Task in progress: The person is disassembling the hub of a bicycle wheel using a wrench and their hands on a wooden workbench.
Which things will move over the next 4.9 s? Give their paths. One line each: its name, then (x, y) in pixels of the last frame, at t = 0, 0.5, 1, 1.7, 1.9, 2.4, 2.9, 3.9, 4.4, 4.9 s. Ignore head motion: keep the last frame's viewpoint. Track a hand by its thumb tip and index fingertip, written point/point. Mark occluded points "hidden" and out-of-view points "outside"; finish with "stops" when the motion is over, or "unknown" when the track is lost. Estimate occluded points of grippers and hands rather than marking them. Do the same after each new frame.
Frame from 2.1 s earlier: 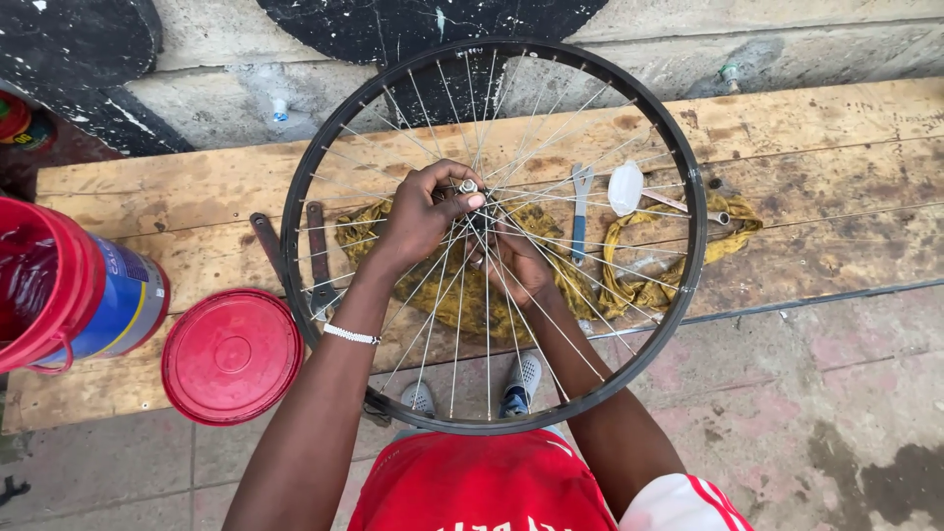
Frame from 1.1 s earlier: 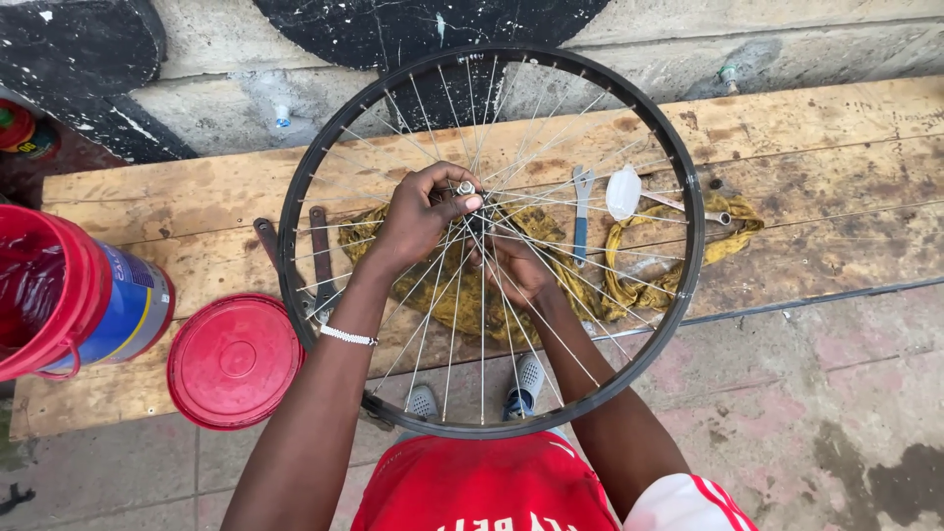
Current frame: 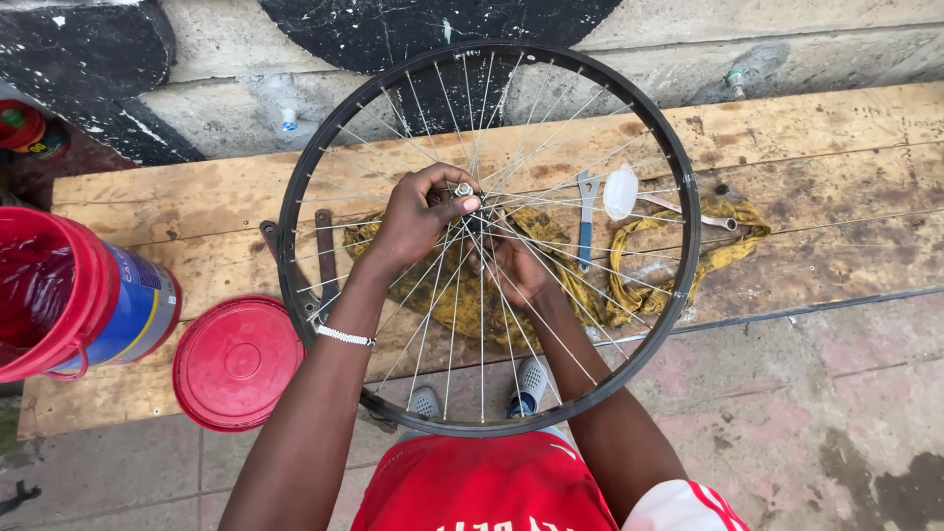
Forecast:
left hand: (478, 200)/(475, 184) (478, 200)/(476, 185) (479, 199)/(479, 186) (479, 202)/(477, 186) (478, 200)/(476, 185) (478, 202)/(476, 186) (479, 205)/(477, 188) (482, 213)/(480, 198) stops
right hand: (491, 224)/(481, 224) (486, 232)/(475, 236) (485, 236)/(478, 225) (494, 225)/(479, 238) (488, 236)/(481, 221) (484, 243)/(483, 226) (496, 231)/(486, 224) (492, 247)/(490, 229) (491, 256)/(490, 234) (500, 240)/(490, 234)

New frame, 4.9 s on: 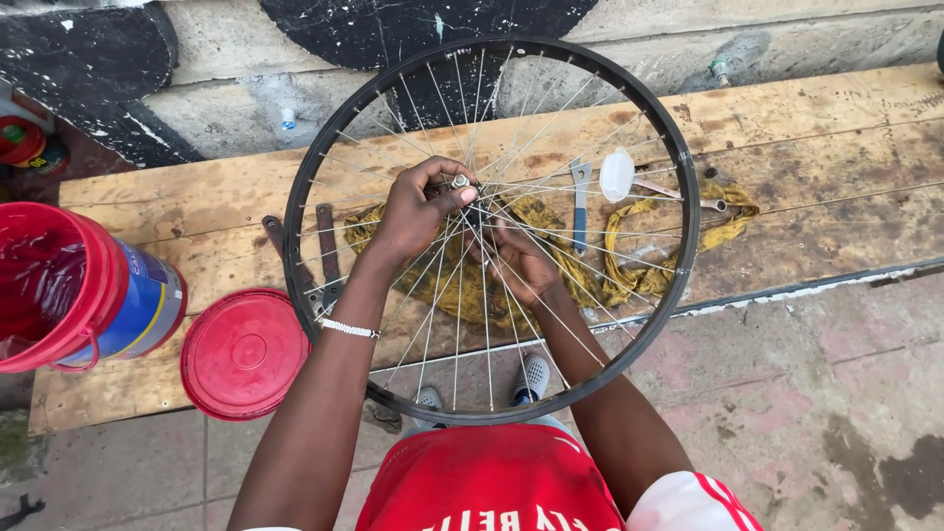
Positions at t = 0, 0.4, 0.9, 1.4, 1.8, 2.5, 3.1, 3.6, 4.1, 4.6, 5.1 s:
black spoked bicycle wheel: (481, 220) (481, 213) (482, 216) (485, 216) (483, 216) (465, 205) (458, 215) (456, 203) (464, 178) (448, 132) (483, 48)
metal hub axle: (463, 189) (461, 184) (463, 184) (467, 184) (472, 184) (461, 184) (455, 193) (461, 184) (480, 178) (481, 134) (503, 117)
left hand: (474, 193)/(472, 177) (475, 186)/(475, 169) (476, 184)/(476, 167) (478, 184)/(480, 167) (481, 186)/(483, 171) (476, 201)/(467, 163) (478, 180)/(463, 174) (464, 171)/(448, 166) (474, 186)/(457, 164) (429, 140)/(441, 114) (405, 165)/(382, 152)
right hand: (496, 219)/(486, 214) (492, 225)/(484, 208) (493, 220)/(487, 208) (484, 222)/(480, 224) (480, 221)/(480, 212) (519, 244)/(508, 233) (688, 210)/(619, 207) (573, 179)/(569, 189) (490, 175)/(528, 176) (498, 113)/(509, 127) (518, 149)/(533, 105)

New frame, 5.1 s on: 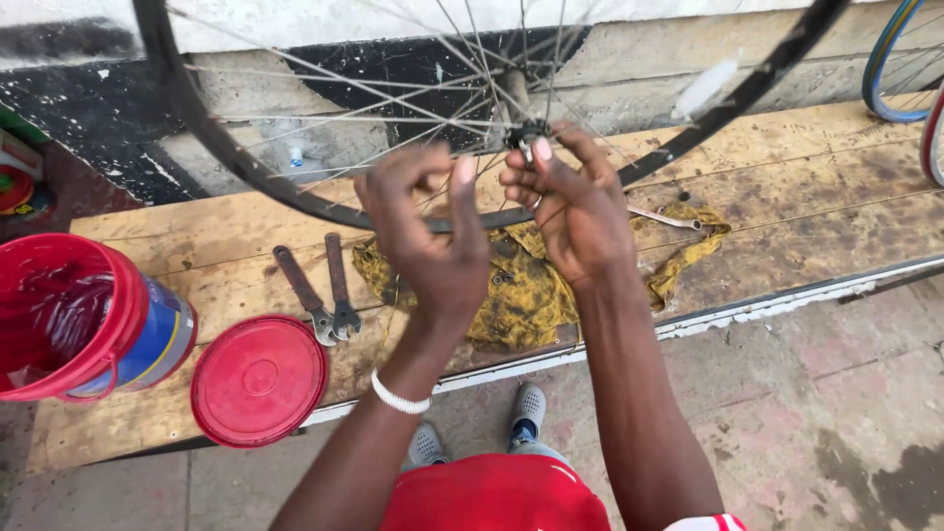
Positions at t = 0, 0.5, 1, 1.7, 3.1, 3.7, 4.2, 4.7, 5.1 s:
black spoked bicycle wheel: (509, 81) (492, 249) (480, 249) (476, 237) (482, 224) (485, 225) (483, 228) (443, 205) (449, 162)
metal hub axle: (525, 136) (483, 228) (481, 232) (480, 228) (480, 230) (486, 245) (483, 250) (482, 221) (482, 221)
left hand: (461, 167)/(445, 156) (416, 210)/(444, 206) (428, 220)/(451, 214) (428, 211)/(450, 207) (424, 191)/(452, 181) (433, 203)/(454, 193) (429, 207)/(451, 196) (403, 184)/(421, 166) (328, 192)/(325, 130)
right hand: (539, 160)/(549, 126) (484, 255)/(498, 236) (470, 253)/(501, 216) (467, 252)/(498, 217) (473, 238)/(477, 237) (494, 241)/(494, 231) (496, 249)/(495, 247) (650, 232)/(602, 245) (650, 177)/(616, 192)

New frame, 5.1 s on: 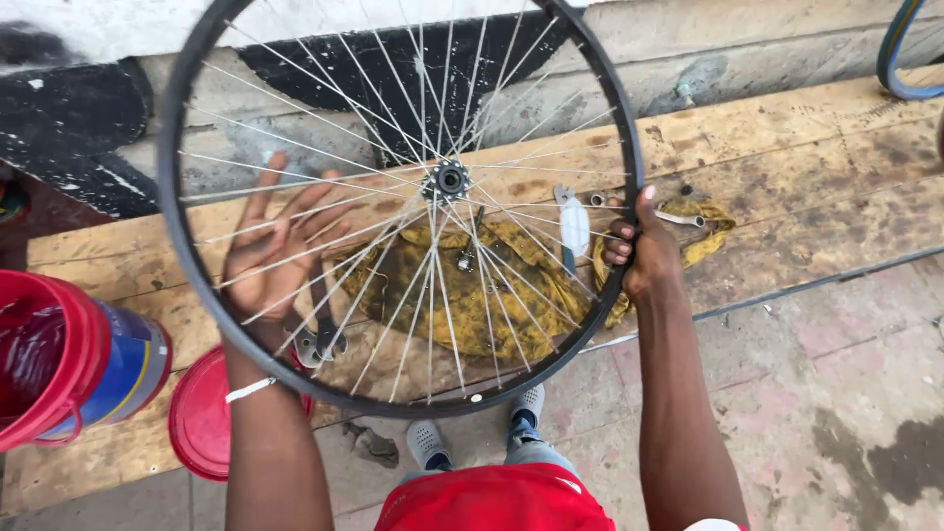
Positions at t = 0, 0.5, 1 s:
black spoked bicycle wheel: (425, 184) (433, 118) (435, 45)
left hand: (285, 232)/(280, 157) (180, 170)/(188, 142) (197, 89)/(172, 68)
right hand: (650, 189)/(613, 204) (677, 111)/(630, 128) (671, 20)/(628, 10)

